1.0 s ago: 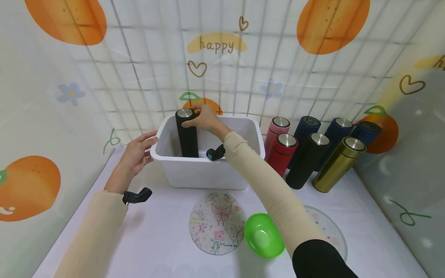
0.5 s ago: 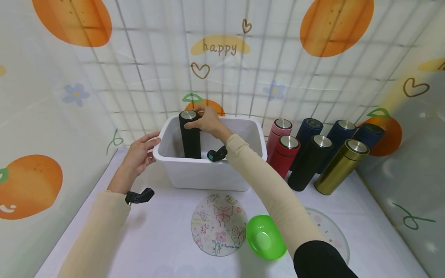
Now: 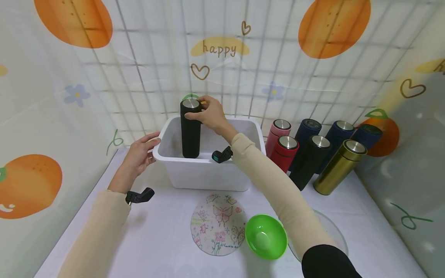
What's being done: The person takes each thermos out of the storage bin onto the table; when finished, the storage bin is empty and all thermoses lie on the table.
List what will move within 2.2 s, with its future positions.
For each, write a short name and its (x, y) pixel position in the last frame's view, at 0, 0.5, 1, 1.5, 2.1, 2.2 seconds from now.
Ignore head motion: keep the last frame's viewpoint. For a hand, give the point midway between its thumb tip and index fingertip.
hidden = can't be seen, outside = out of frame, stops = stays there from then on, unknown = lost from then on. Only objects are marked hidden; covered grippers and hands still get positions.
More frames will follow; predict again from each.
black thermos with silver top: (191, 129) (196, 119) (201, 118) (209, 117) (226, 115) (229, 116)
right hand: (189, 109) (197, 98) (203, 96) (213, 95) (237, 93) (241, 93)

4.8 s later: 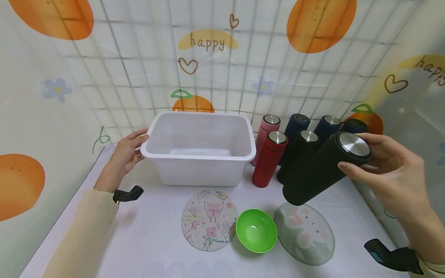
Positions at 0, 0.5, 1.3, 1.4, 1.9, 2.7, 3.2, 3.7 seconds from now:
black thermos with silver top: (325, 169) (337, 176) (357, 176) (359, 177) (363, 172) (361, 167) (354, 164) (352, 164)
right hand: (346, 152) (354, 160) (378, 156) (380, 157) (382, 154) (379, 150) (370, 147) (368, 146)

